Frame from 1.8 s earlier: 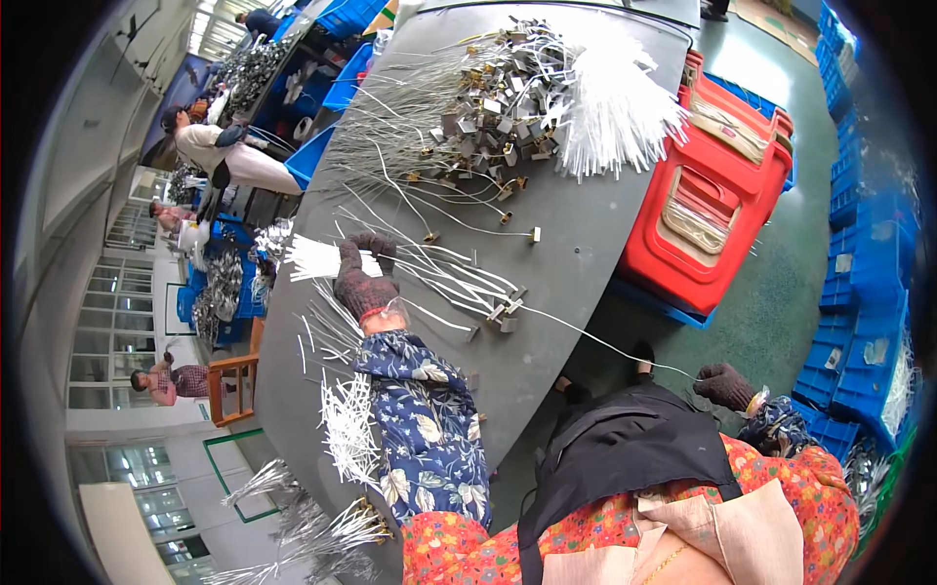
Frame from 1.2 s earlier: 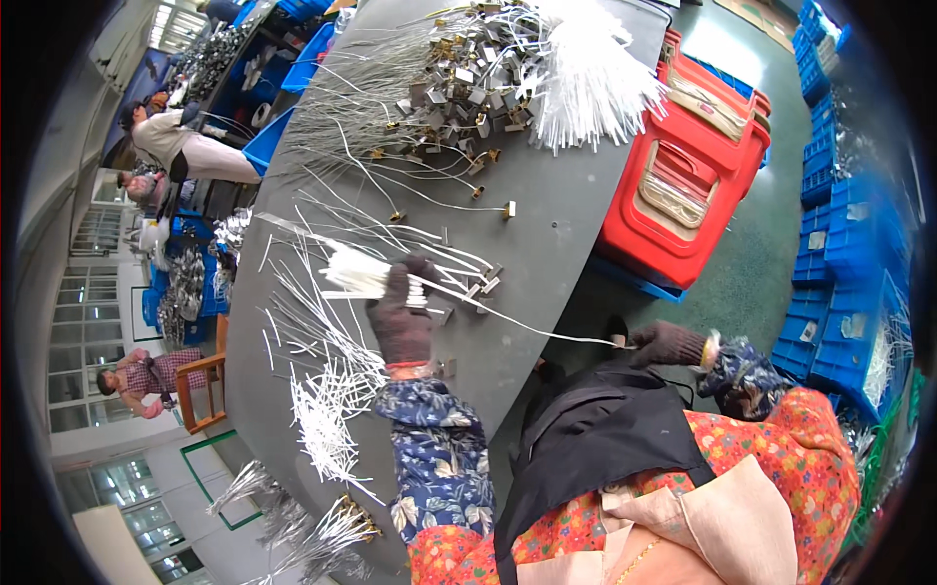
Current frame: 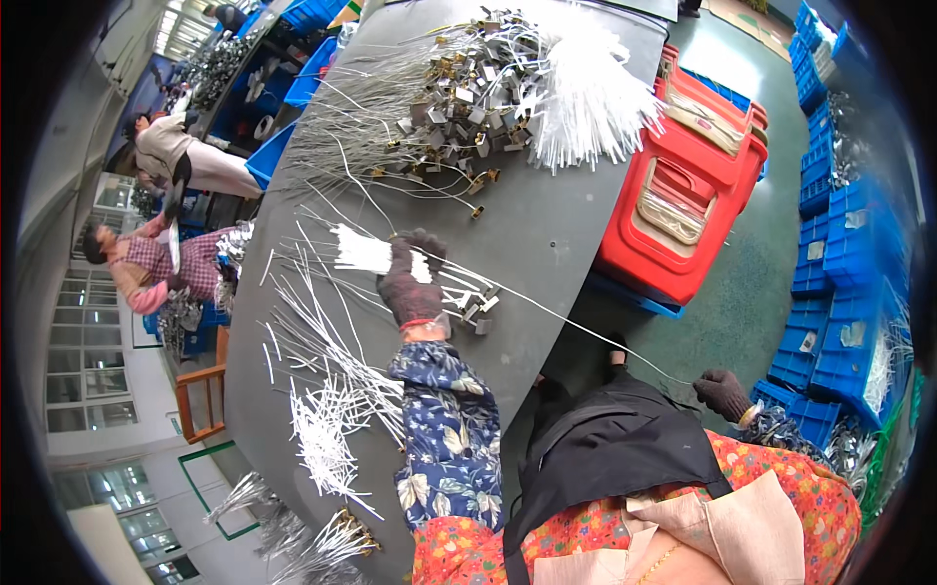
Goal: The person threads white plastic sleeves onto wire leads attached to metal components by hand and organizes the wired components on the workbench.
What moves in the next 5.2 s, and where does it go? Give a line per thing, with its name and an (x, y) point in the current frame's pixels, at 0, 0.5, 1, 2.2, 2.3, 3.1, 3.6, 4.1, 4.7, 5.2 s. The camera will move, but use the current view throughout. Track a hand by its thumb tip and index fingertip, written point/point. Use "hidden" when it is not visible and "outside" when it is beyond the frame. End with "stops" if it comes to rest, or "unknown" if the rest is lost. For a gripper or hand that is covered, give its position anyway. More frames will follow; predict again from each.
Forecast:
bundle of white plastic sleeves: (373, 254) (317, 267) (345, 322) (418, 266) (412, 264) (315, 276) (392, 295) (330, 324) (378, 289) (438, 251)
wire lead with metal component: (539, 306) (516, 316) (433, 329) hidden hidden hidden hidden hidden hidden hidden
wire lead with metal component: (351, 177) (351, 177) (351, 177) (439, 237) (492, 285) (492, 305) (416, 310) (395, 326) hidden hidden
wire lead with metal component: (398, 184) (398, 184) (398, 184) (398, 184) (398, 184) (398, 184) (398, 184) (398, 184) (399, 181) (440, 215)
left hand: (399, 240)/(407, 237) (342, 250)/(356, 245) (378, 302)/(386, 298) (427, 247)/(448, 252) (432, 251)/(452, 252) (348, 269)/(359, 263) (432, 295)/(431, 294) (340, 309)/(352, 303) (401, 290)/(393, 293) (455, 242)/(458, 253)
right hand: (698, 384)/(702, 394) (680, 377)/(683, 387) (601, 339)/(606, 341) (559, 370)/(549, 355) (620, 368)/(620, 372) (666, 367)/(670, 373) (546, 344)/(555, 331) (564, 365)/(571, 364) (456, 268)/(467, 243) (495, 267)/(497, 266)

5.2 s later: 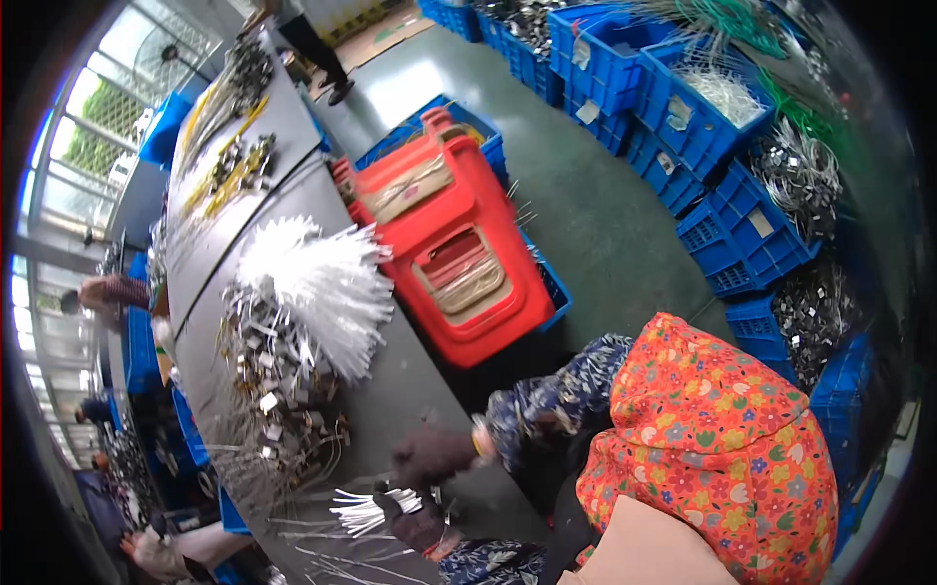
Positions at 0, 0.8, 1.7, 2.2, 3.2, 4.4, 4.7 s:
bundle of white plastic sleeves: (372, 507) (325, 569) (423, 485) (394, 515) (380, 519) (378, 565) (407, 533)
wire lead with metal component: (349, 481) (439, 475) (415, 489) (347, 530) hidden hidden hidden
wire lead with metal component: hidden hidden hidden hidden (434, 477) (438, 489) (348, 534)
left hand: (373, 493)/(383, 494) (320, 545)/(323, 534) (427, 481)/(427, 469) (410, 505)/(411, 511) (379, 486)/(393, 479) (396, 518)/(398, 514) (424, 514)/(423, 507)
right hand: (405, 485)/(408, 479) (602, 340)/(607, 339) (575, 371)/(582, 367) (435, 488)/(417, 464) (557, 424)/(553, 419) (567, 398)/(569, 389) (464, 488)/(461, 476)

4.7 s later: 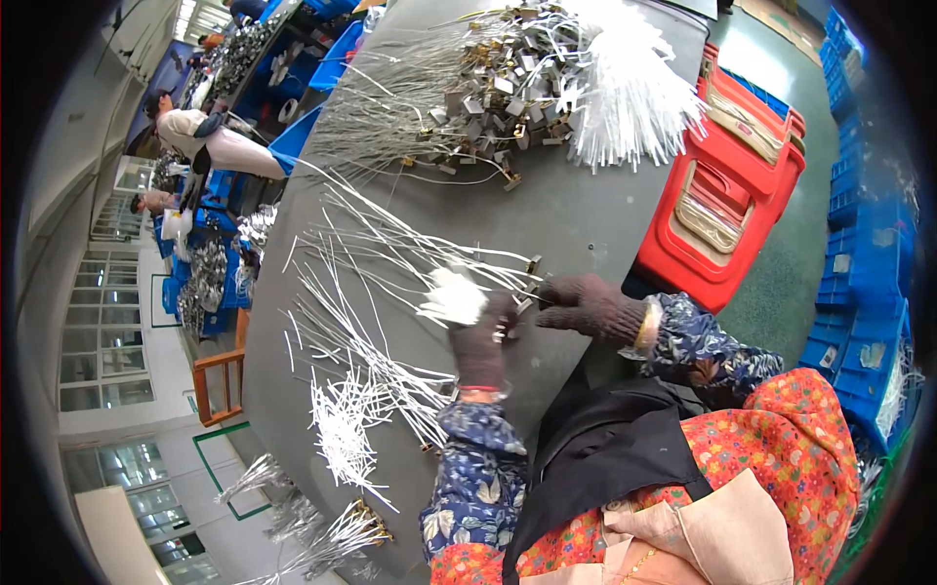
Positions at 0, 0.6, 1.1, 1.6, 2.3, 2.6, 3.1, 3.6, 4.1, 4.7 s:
bundle of white plastic sleeves: (458, 300) (448, 304) (434, 272) (414, 287) (342, 273) (322, 279) (468, 284) (433, 288) (399, 282) (449, 261)
wire lead with metal component: (410, 244) (429, 268) (411, 244) hidden hidden hidden hidden hidden hidden hidden
wire lead with metal component: (425, 178) (425, 178) (425, 178) (420, 194) (548, 302) (539, 311) (506, 298) (404, 238) hidden hidden
wire lead with metal component: hidden hidden hidden (407, 191) (407, 191) (407, 191) (407, 191) (407, 191) (412, 198) (530, 272)
left hand: (495, 304)/(498, 298) (482, 294)/(477, 291) (460, 280)/(460, 283) (439, 278)/(462, 287) (364, 251)/(382, 241) (340, 258)/(354, 249) (504, 282)/(512, 280) (469, 287)/(468, 283) (419, 270)/(442, 268) (461, 247)/(483, 241)
right hand: (552, 327)/(554, 315) (558, 336)/(553, 314) (519, 290)/(517, 272) (528, 202)/(530, 191) (714, 378)/(716, 381) (708, 373)/(713, 373) (683, 365)/(687, 369) (505, 302)/(506, 270) (510, 229)/(518, 213) (676, 348)/(670, 341)

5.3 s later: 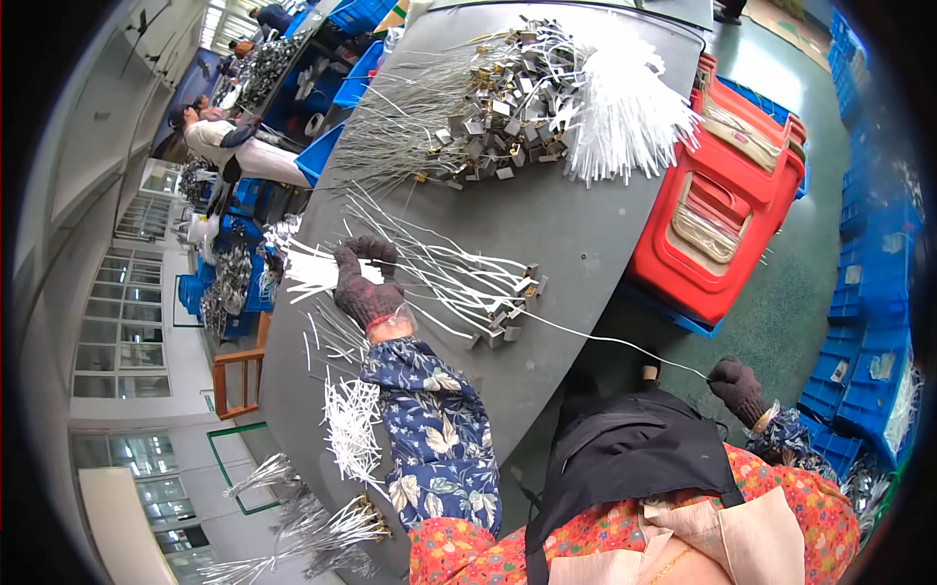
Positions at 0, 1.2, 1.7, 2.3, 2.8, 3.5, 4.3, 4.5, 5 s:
bundle of white plastic sleeves: (325, 269) (447, 277) (501, 265) (366, 250) (398, 282) (423, 273) (409, 300) (412, 302) (430, 277)
wire lead with metal component: hidden hidden (516, 249) (557, 305) (533, 309) (436, 267) hidden hidden hidden
wire lead with metal component: hidden hidden hidden hidden hidden hidden hidden (389, 116) (423, 148)
left hand: (340, 249)/(354, 242) (469, 293)/(471, 300) (515, 258)/(535, 256) (389, 228)/(400, 225) (444, 271)/(451, 265) (434, 288)/(435, 296) (436, 300)/(446, 310) (434, 302)/(448, 309) (455, 270)/(472, 270)
right hand: (715, 387)/(713, 381) (523, 232)/(525, 173) (633, 349)/(635, 343) (721, 394)/(726, 390) (684, 369)/(689, 363) (521, 327)/(513, 311) (488, 230)/(477, 182) (461, 142)/(459, 120) (510, 205)/(516, 204)

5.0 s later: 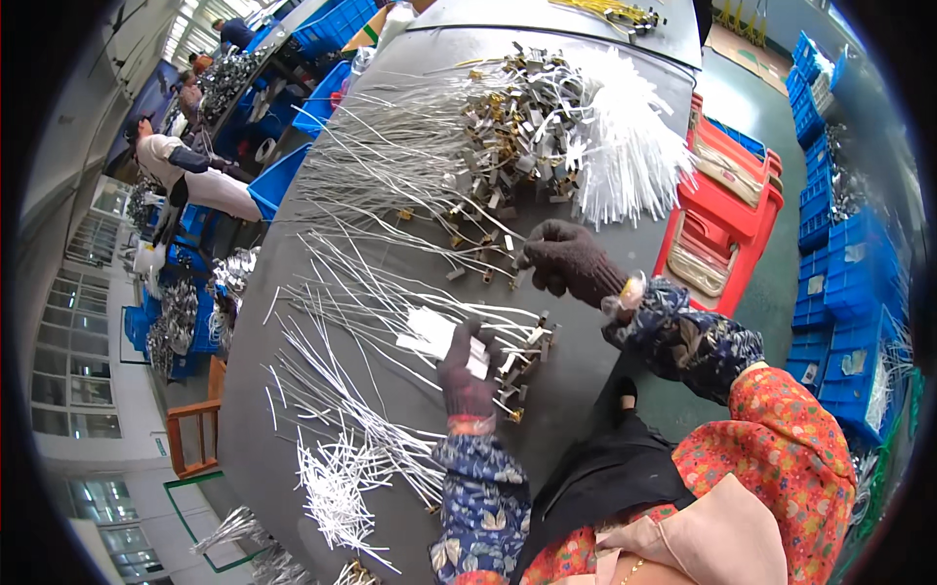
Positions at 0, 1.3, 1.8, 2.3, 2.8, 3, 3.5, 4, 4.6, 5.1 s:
bundle of white plastic sleeves: (436, 335) (329, 240) (482, 278) (292, 313) (369, 343) (462, 335) (404, 342) (395, 287) (478, 310) (384, 332)
wire lead with metal component: (427, 181) (546, 308) (528, 296) (531, 330) (510, 345) (427, 324) hidden hidden hidden hidden
wire lead with metal component: hidden hidden hidden hidden hidden hidden (400, 214) (555, 330) (577, 274) (551, 344)
left hand: (467, 326)/(485, 324) (335, 219)/(358, 213) (500, 273)/(518, 271) (311, 288)/(331, 282) (407, 321)/(425, 313) (491, 324)/(487, 326) (432, 324)/(448, 324) (421, 262)/(443, 260) (485, 282)/(507, 282) (406, 310)/(425, 309)
right hand: (529, 252)/(531, 250) (714, 393)/(714, 398) (692, 389)/(694, 395) (702, 391)/(705, 396) (661, 378)/(658, 378) (571, 360)/(561, 340) (496, 263)/(495, 250) (704, 410)/(711, 420) (701, 400)/(703, 410) (710, 420)/(717, 416)

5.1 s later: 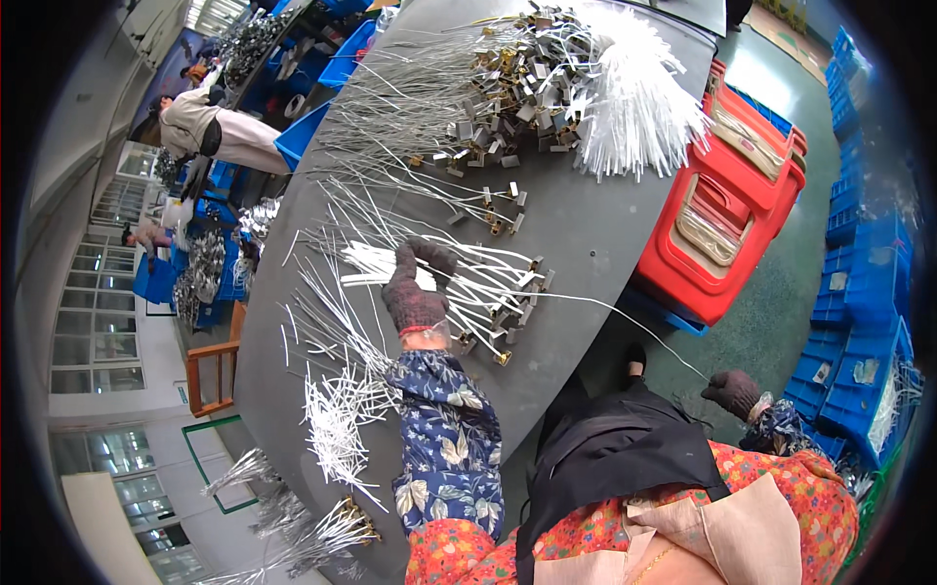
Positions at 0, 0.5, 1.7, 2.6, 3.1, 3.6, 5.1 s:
bundle of white plastic sleeves: (381, 266) (395, 251) (342, 345) (445, 285) (397, 280) (476, 244) (571, 274)
wire lead with metal component: (553, 295) (544, 273) (528, 308) (424, 261) hidden hidden hidden
wire lead with metal component: hidden hidden (427, 189) (427, 189) (432, 186) (533, 240) (579, 276)
left hand: (402, 246)/(421, 246) (438, 245)/(453, 246) (352, 303)/(357, 291) (490, 286)/(492, 279) (426, 281)/(442, 290) (505, 228)/(521, 230) (565, 243)/(584, 249)
right hand: (707, 396)/(715, 394) (696, 391)/(705, 391) (680, 418)/(686, 414) (535, 315)/(523, 291) (511, 223)/(516, 206) (672, 357)/(681, 358) (720, 389)/(721, 397)

